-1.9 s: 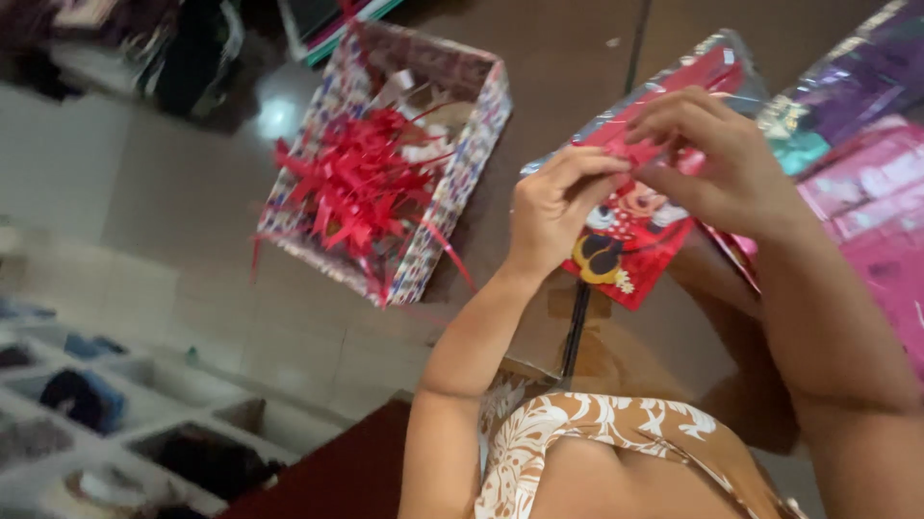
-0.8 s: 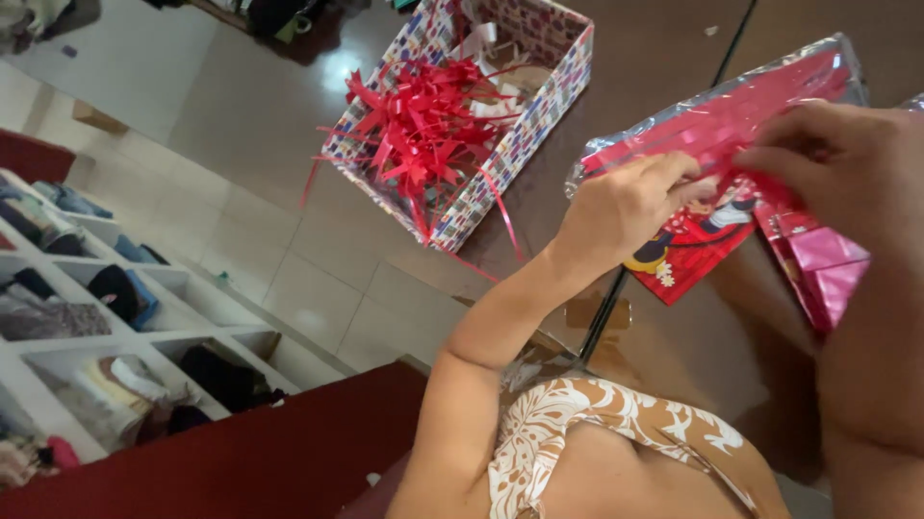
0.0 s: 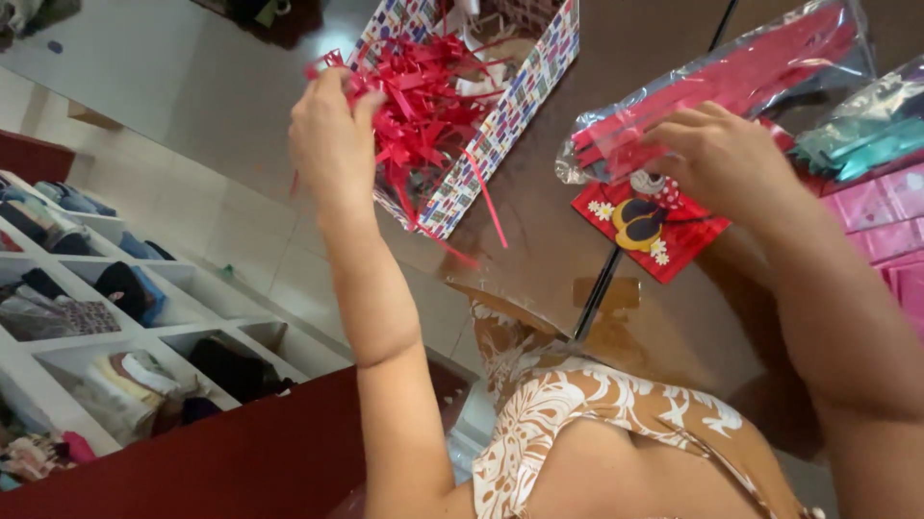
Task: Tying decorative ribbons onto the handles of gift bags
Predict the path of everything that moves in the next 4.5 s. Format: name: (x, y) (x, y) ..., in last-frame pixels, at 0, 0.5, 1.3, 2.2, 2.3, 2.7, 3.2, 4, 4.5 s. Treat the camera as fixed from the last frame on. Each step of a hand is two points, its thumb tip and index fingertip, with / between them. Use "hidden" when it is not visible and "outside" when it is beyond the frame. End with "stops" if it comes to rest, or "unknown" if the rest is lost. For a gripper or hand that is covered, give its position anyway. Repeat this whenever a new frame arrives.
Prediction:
red ribbon bow: hidden hidden hidden (642, 145) (638, 151) (651, 128) (642, 142) (664, 172) (663, 151)
clear packet of red ribbons: (718, 89) (730, 83) (738, 73) (738, 66) (739, 68) (753, 52) stops
left hand: (378, 87)/(352, 98) (590, 187)/(612, 167) (626, 167)/(627, 168) (622, 153)/(626, 152) (616, 148)/(622, 147) (606, 144)/(612, 135) (618, 150)/(608, 127) (651, 197)/(665, 189) (645, 187)/(662, 180)
right hand: (642, 162)/(635, 142) (651, 157)/(655, 134) (655, 164)/(668, 145) (660, 160)/(675, 142) (659, 160)/(673, 144) (671, 126)/(679, 120) (653, 162)/(646, 116) (685, 152)/(678, 149) (657, 180)/(658, 155)

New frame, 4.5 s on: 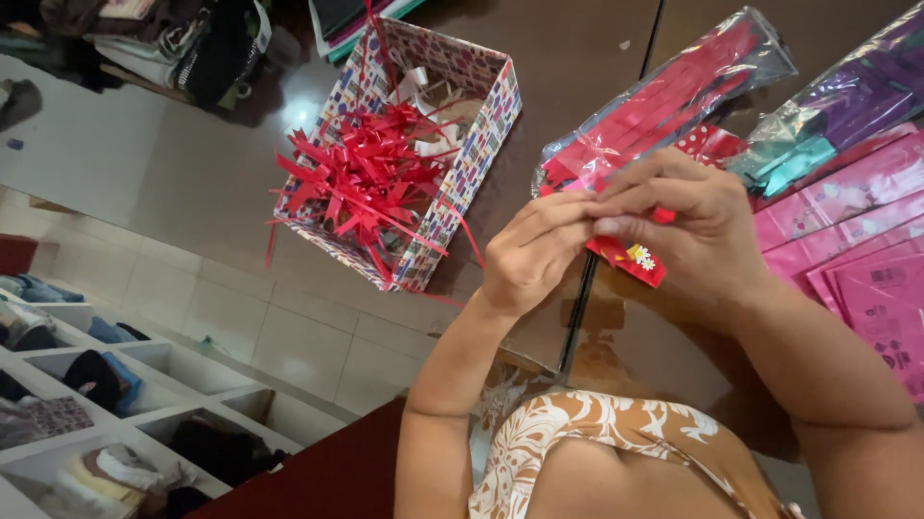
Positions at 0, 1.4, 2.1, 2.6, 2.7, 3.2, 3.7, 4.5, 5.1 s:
red ribbon bow: (595, 202) (595, 214) (584, 242) (557, 252) (574, 248) (587, 225) (580, 200) (570, 218) (321, 151)
left hand: (585, 235)/(600, 226) (594, 242)/(591, 237) (577, 266)/(587, 262) (565, 224)/(542, 201) (578, 234)/(578, 220) (579, 235)/(587, 225) (566, 224)/(574, 211) (569, 264)/(557, 232) (311, 155)/(320, 169)
right hand: (594, 228)/(591, 206) (575, 230)/(583, 216) (570, 218)/(580, 217) (584, 214)/(599, 201) (585, 218)/(601, 204) (603, 216)/(600, 194) (596, 245)/(582, 251) (595, 211)/(608, 209) (599, 200)/(588, 148)

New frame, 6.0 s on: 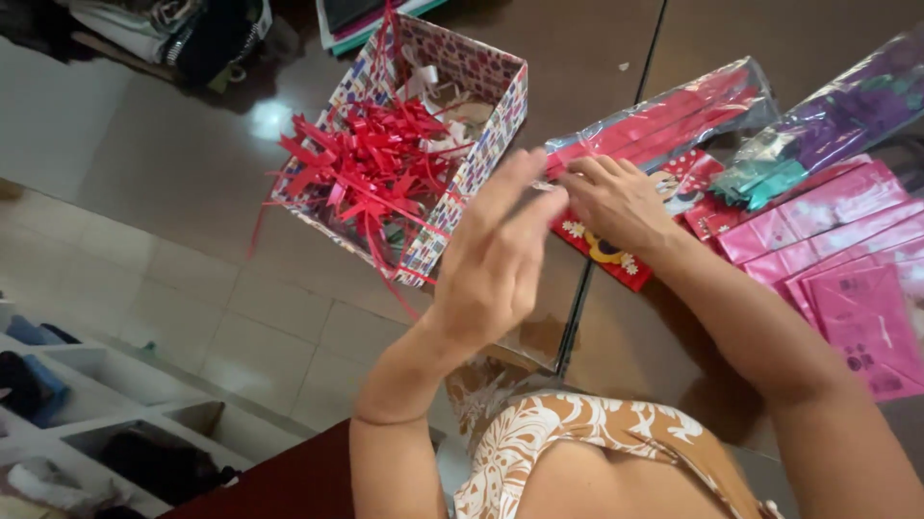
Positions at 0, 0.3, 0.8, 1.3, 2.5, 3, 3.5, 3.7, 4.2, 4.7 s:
clear packet of red ribbons: (658, 124) (641, 69) (673, 97) (709, 130) (630, 200) (616, 231) (615, 237) (630, 242) (667, 249) (679, 164)
red Minnie Mouse gift bag: (635, 219) (614, 199) (586, 271) (617, 261) stops
left hand: (536, 221)/(557, 189) (508, 288)/(492, 255) (627, 315)/(617, 220) (632, 178)/(560, 47) (642, 299)/(635, 291) (607, 297)/(629, 298) (604, 309)/(626, 306) (610, 309)/(624, 313) (681, 249)/(702, 246) (751, 44)/(775, 5)
right hand: (570, 192)/(557, 177) (714, 38)/(726, 46) unknown

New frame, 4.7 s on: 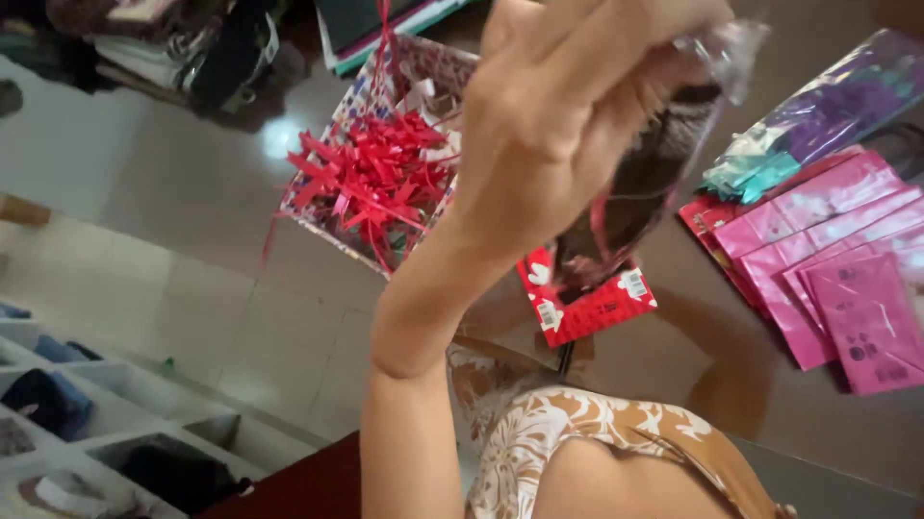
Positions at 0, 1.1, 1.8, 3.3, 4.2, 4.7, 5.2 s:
clear packet of red ribbons: (657, 166) (671, 160) (629, 208) (646, 229) (635, 130) (601, 170) (603, 165)
left hand: (692, 53)/(701, 19) (634, 137)/(658, 78) (608, 185)/(677, 138) (597, 231)/(558, 86) (603, 209)/(626, 195) (586, 250)/(576, 243) (593, 230)/(576, 229)
right hand: (758, 147)/(711, 44) (700, 175)/(727, 94) (651, 216)/(653, 195) (658, 237)/(653, 204) (674, 205)/(674, 199) (637, 260)/(652, 249) (633, 231)/(636, 229)

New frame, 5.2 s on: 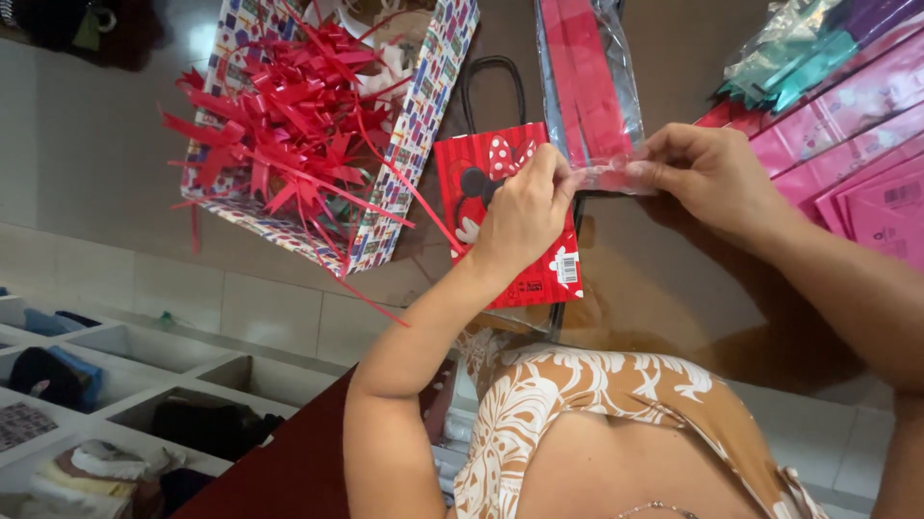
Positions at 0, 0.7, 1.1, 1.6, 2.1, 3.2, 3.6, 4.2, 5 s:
clear packet of red ribbons: (589, 87) (585, 62) (581, 44) (584, 48) (607, 14) outside outside stops
clear packet of purple and teal ribbons: (820, 43) (820, 43) (820, 43) (820, 43) (820, 43) (820, 43) (820, 43) outside outside
left hand: (579, 179)/(558, 179) (571, 167)/(563, 165) (595, 163)/(597, 163) (577, 181)/(585, 151) (628, 148)/(664, 103) (569, 13)/outside (649, 79)/outside (712, 38)/(739, 1) (611, 85)/(613, 9)
right hand: (629, 171)/(633, 167) (624, 158)/(638, 152) (623, 152)/(616, 146) (617, 166)/(609, 147) (733, 192)/(728, 160) (706, 101)/(755, 10) (871, 91)/(880, 9) (804, 54)/outside (703, 74)/outside

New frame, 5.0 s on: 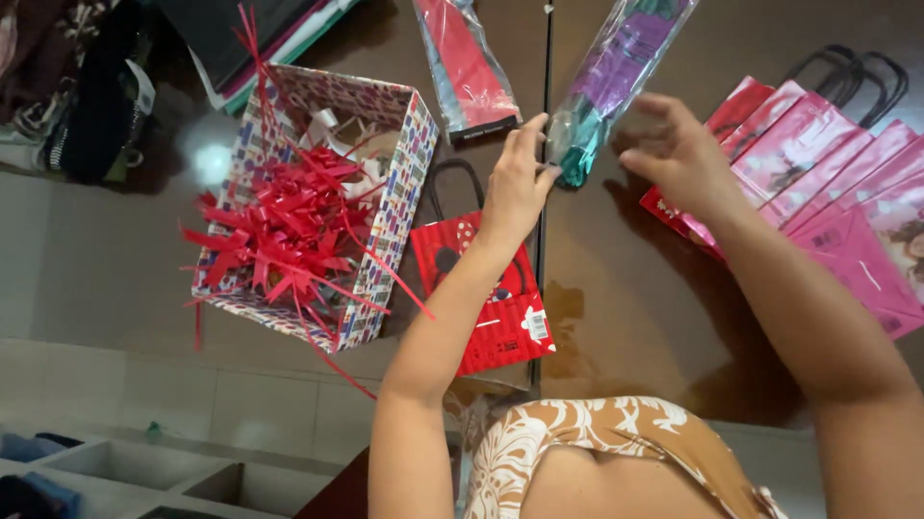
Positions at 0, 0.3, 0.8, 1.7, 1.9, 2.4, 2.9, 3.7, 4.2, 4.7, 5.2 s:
teal ribbon: hidden (571, 159) (594, 282) (587, 295) (583, 298) (600, 308) (602, 304) (602, 300) (613, 272) (615, 274) (626, 283)
left hand: (558, 173)/(548, 118) (546, 198)/(546, 151) (535, 288)/(568, 284) (603, 272)/(581, 239) (602, 272)/(585, 254) (600, 284)/(616, 295) (597, 292)/(612, 283) (565, 298)/(617, 287) (613, 296)/(620, 278) (610, 281)/(599, 256) (628, 310)/(637, 317)
right hand: (627, 159)/(635, 101) (609, 176)/(616, 129) (594, 302)/(581, 264) (600, 253)/(656, 221) (598, 262)/(652, 216) (604, 225)/(609, 213) (608, 264)/(602, 254) (627, 211)/(612, 210) (607, 242)/(611, 248) (607, 258)/(626, 248) (589, 237)/(602, 237)

